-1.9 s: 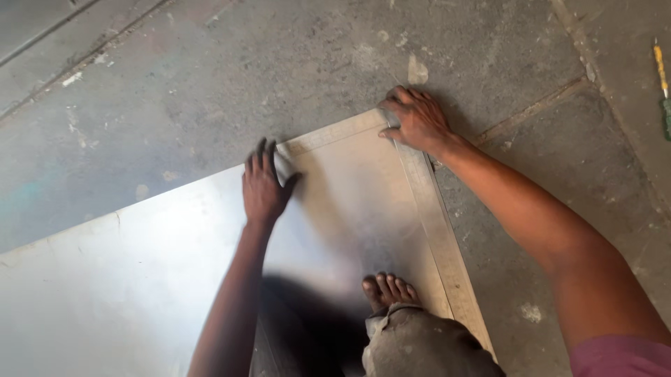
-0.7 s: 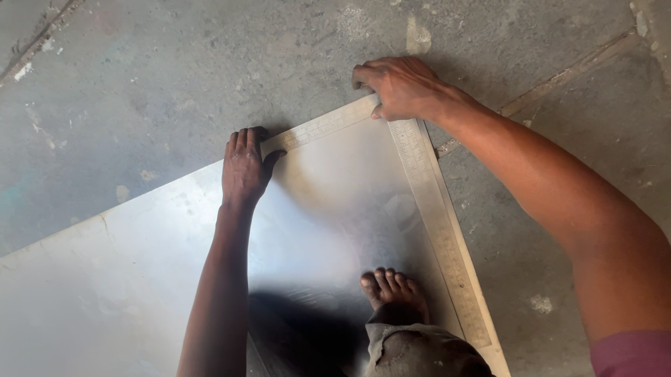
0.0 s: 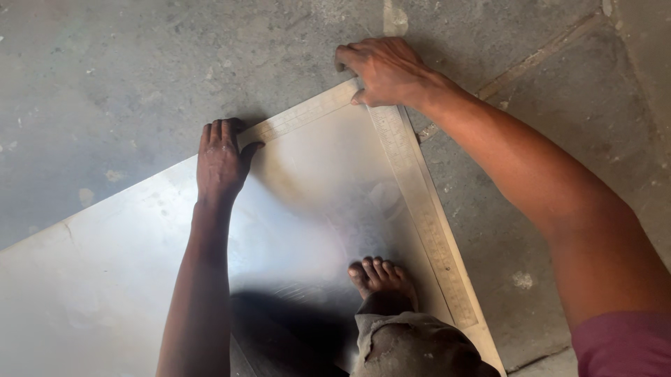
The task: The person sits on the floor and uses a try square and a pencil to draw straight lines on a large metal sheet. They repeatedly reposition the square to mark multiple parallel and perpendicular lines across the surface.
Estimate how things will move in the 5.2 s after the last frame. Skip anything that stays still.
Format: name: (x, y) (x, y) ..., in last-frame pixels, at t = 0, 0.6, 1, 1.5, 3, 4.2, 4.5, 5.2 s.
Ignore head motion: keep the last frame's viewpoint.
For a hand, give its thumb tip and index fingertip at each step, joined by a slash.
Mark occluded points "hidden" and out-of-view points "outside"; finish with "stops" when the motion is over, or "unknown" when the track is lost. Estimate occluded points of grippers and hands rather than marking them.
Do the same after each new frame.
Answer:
steel L-shaped try square: (421, 199) (422, 195) (422, 198) (421, 198) (440, 207) (454, 210) (427, 154) (318, 216)
short yellow pencil: hidden hidden hidden hidden (414, 87) (502, 301) (548, 244) (517, 202)
left hand: (261, 143)/(239, 124) (267, 142)/(246, 123) (267, 143)/(247, 124) (264, 138)/(243, 120) (433, 193)/(409, 121) (478, 249)/(451, 239) (450, 186)/(415, 159) (293, 246)/(276, 225)
right hand: (361, 102)/(345, 65) (363, 101)/(352, 69) (362, 101)/(347, 65) (361, 96)/(338, 63) (427, 103)/(423, 75) (507, 310)/(497, 308) (552, 254)/(550, 229) (508, 202)/(503, 188)

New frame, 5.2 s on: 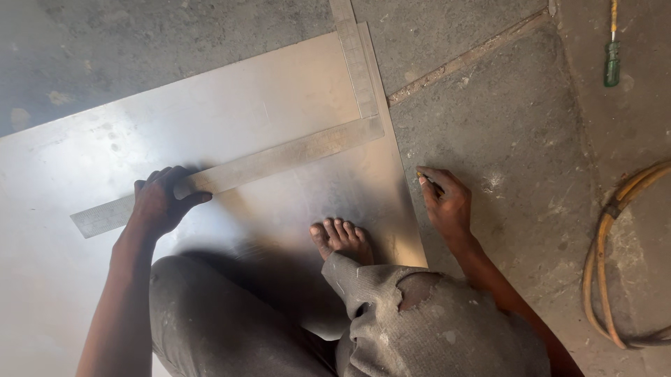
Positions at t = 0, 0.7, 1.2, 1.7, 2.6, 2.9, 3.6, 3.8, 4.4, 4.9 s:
steel L-shaped try square: (243, 171) (248, 171) (254, 171) (253, 172) (263, 158) (263, 161) (266, 159) (267, 161) (261, 161) (259, 178)
short yellow pencil: (429, 181) (421, 176) (288, 185) (292, 173) (311, 172) (288, 171) (286, 167) (283, 168) (276, 171) (305, 229)
left hand: (210, 197)/(194, 173) (219, 193)/(206, 167) (226, 194)/(209, 179) (225, 198)/(211, 184) (239, 184)/(223, 164) (239, 186)/(225, 167) (243, 184)/(229, 167) (243, 184)/(228, 164) (240, 186)/(226, 168) (240, 203)/(227, 186)
right hand: (422, 180)/(420, 168) (411, 176)/(413, 163) (288, 191)/(285, 181) (293, 180)/(289, 168) (310, 176)/(306, 167) (289, 173)/(284, 165) (292, 167)/(290, 167) (308, 195)/(309, 193) (281, 174)/(278, 168) (307, 236)/(302, 230)

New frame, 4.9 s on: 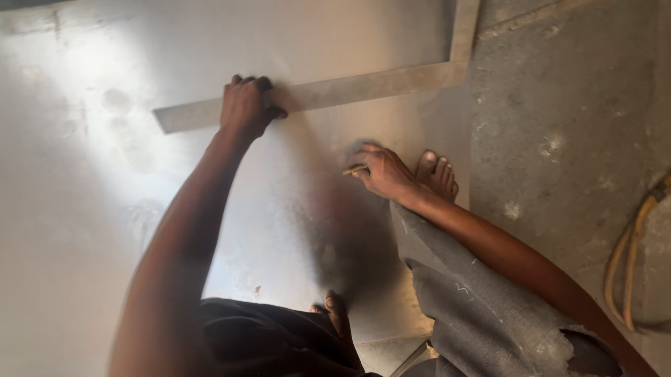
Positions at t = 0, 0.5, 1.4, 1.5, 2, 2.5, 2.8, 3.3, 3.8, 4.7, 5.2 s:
steel L-shaped try square: (312, 95) (302, 176) (339, 150) (338, 150) (339, 149) (339, 150) (236, 162) (241, 178) (234, 178) stops
short yellow pencil: (354, 170) (357, 185) (369, 166) (363, 164) (364, 175) (376, 162) (383, 155) (396, 141) (376, 110) (386, 141) (374, 113)
left hand: (284, 119)/(271, 93) (281, 198)/(266, 180) (308, 167)/(299, 146) (308, 167)/(299, 145) (308, 165)/(299, 143) (308, 166)/(300, 144) (240, 165)/(220, 158) (258, 167)/(238, 170) (254, 168)/(235, 175) stops
right hand: (356, 177)/(351, 169) (361, 190)/(357, 181) (368, 169)/(369, 162) (369, 167)/(368, 161) (360, 184)/(361, 178) (366, 208)/(365, 202) (376, 199)/(376, 197) (402, 151)/(403, 140) (377, 124)/(381, 98) (393, 151)/(394, 140) (377, 128)/(380, 101)

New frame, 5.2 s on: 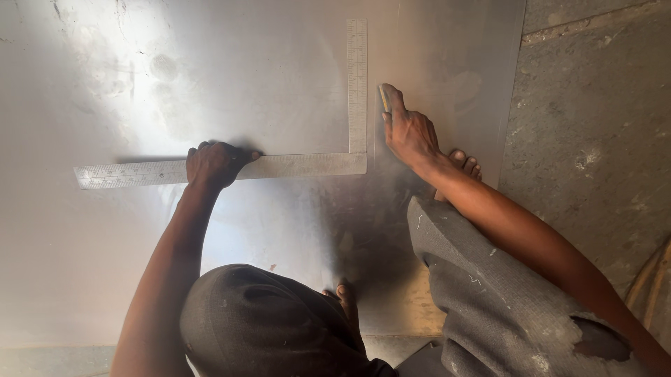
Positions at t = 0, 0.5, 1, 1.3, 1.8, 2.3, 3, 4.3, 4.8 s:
steel L-shaped try square: (241, 169) (231, 176) (233, 173) (235, 173) (232, 175) (295, 117) (323, 97) (338, 92) (350, 89)
short yellow pencil: (384, 99) (369, 181) (367, 174) (371, 91) (401, 128) hidden hidden hidden (521, 71)
left hand: (259, 157)/(241, 165) (252, 162)/(230, 175) (252, 161)/(232, 172) (253, 159)/(235, 171) (253, 171)/(239, 164) (283, 135)/(274, 117) (238, 110)/(210, 79) (238, 115)/(212, 93) (247, 107)/(223, 83)
right hand: (386, 115)/(390, 86) (376, 185)/(371, 164) (371, 179)/(366, 154) (374, 109)/(374, 82) (405, 140)/(403, 112) (450, 106)/(465, 97) (462, 121)/(496, 92) (460, 94)/(483, 63) (492, 71)/(507, 54)

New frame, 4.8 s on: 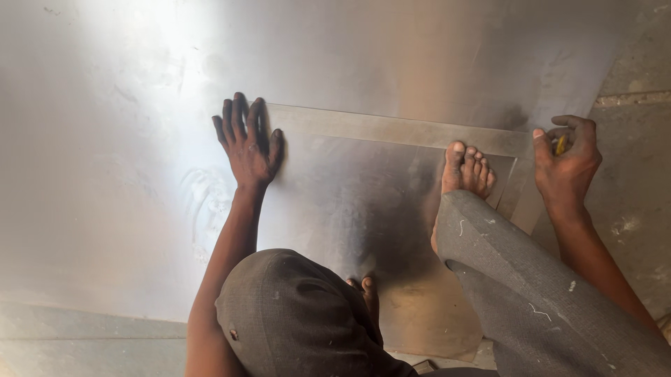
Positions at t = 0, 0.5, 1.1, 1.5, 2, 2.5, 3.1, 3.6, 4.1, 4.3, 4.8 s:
steel L-shaped try square: (388, 130) (373, 135) (331, 137) (338, 126) (333, 134) (348, 125) (363, 114) (368, 107) (379, 113) (388, 112) (385, 110)
short yellow pencil: (561, 145) (401, 99) (341, 80) (297, 67) hidden hidden (523, 155) (512, 154) (527, 159) (535, 160) (532, 157)
left hand: (278, 129)/(257, 100) (279, 133)/(240, 107) (273, 136)/(230, 110) (261, 131)/(218, 109) (264, 134)/(219, 110) (264, 129)/(226, 104) (266, 116)/(242, 81) (264, 107)/(241, 74) (269, 107)/(242, 71) stops
right hand: (532, 138)/(550, 125) (400, 107)/(398, 88) (258, 100)/(247, 102) (312, 83)/(303, 74) (261, 95)/(237, 94) (551, 151)/(518, 128) (497, 151)/(529, 123) (490, 147)/(522, 122) (503, 150)/(536, 126) stops

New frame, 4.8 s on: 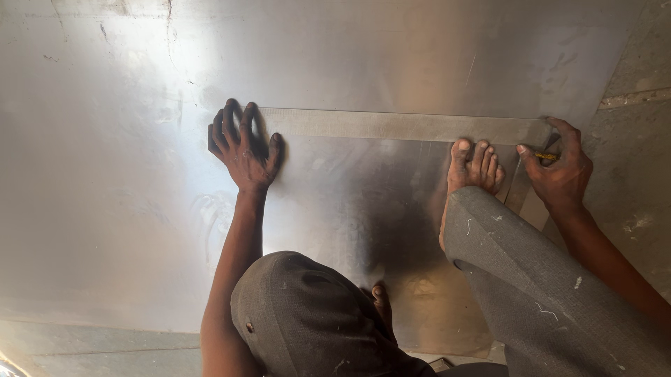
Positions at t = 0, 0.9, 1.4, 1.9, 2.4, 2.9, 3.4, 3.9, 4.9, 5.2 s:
steel L-shaped try square: (390, 126) (383, 134) (389, 129) (385, 136) (340, 139) (370, 134) (380, 128) (391, 65) (401, 50) (405, 49)
short yellow pencil: (545, 156) (534, 159) (550, 158) (472, 94) (500, 112) (526, 128) (550, 143) (577, 79) (605, 69) (615, 69)
left hand: (279, 133)/(251, 106) (278, 143)/(249, 118) (286, 138)/(259, 109) (283, 144)/(255, 113) (276, 145)/(236, 124) (275, 148)/(238, 129) (266, 137)/(227, 107) (260, 72)/(213, 25) (262, 73)/(213, 34) (266, 71)/(214, 26)
right hand: (517, 149)/(550, 124) (509, 154)/(540, 126) (524, 151)/(553, 128) (475, 104)/(467, 88) (265, 100)/(233, 98) (586, 130)/(542, 116) (510, 152)/(553, 119) (536, 99)/(574, 59) (558, 76)/(605, 36) (564, 80)/(613, 41)

